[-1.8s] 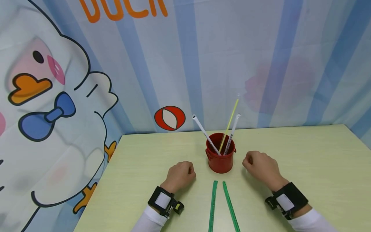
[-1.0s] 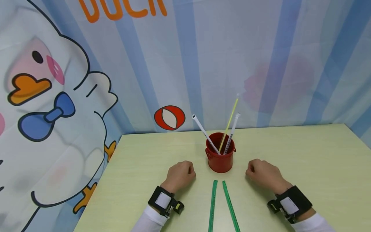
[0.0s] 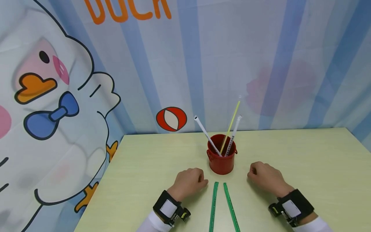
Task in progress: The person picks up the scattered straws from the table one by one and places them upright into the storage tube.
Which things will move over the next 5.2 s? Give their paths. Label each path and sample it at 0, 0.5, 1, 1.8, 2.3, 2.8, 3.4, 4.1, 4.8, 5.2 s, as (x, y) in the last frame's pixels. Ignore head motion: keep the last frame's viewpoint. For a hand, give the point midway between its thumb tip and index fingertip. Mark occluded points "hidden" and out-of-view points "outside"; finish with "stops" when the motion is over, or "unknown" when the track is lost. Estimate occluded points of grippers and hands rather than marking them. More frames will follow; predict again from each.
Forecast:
green wrapped straw: (213, 209) (213, 209) (213, 209) (209, 211) (208, 208) (201, 203) (195, 197) (193, 190) (194, 186) (197, 175)
left hand: (203, 178) (212, 192) (212, 195) (209, 195) (207, 191) (201, 182) (193, 173) (191, 164) (191, 160) (192, 151)

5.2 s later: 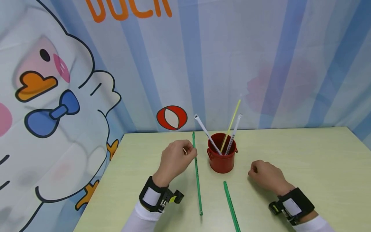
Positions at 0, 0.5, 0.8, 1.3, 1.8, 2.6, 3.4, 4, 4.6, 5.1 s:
green wrapped straw: (197, 173) (200, 152) (198, 142) (199, 129) (200, 124) (210, 136) (212, 140) (212, 142) (207, 143) (207, 143)
left hand: (193, 149) (193, 132) (190, 126) (188, 118) (190, 114) (201, 125) (206, 134) (207, 137) (203, 143) (197, 157)

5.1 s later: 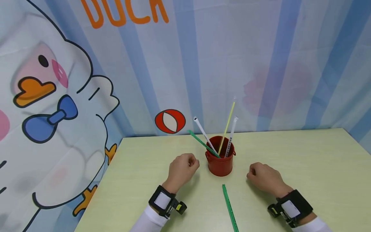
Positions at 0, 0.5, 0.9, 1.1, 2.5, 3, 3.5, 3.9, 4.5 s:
left hand: (196, 160) (198, 171) (197, 175) stops
right hand: (247, 172) (246, 172) (246, 172) (246, 172) (225, 195) (225, 200) (226, 200) (226, 200) (225, 196)

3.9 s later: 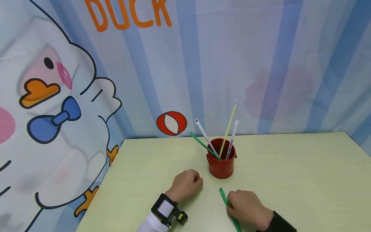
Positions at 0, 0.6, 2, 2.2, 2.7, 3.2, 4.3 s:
green wrapped straw: (232, 216) (232, 213) (236, 198) (235, 193) (237, 169) (235, 144) (231, 125)
right hand: (227, 202) (226, 198) (229, 178) (228, 173) (232, 152) (235, 131) (232, 116)

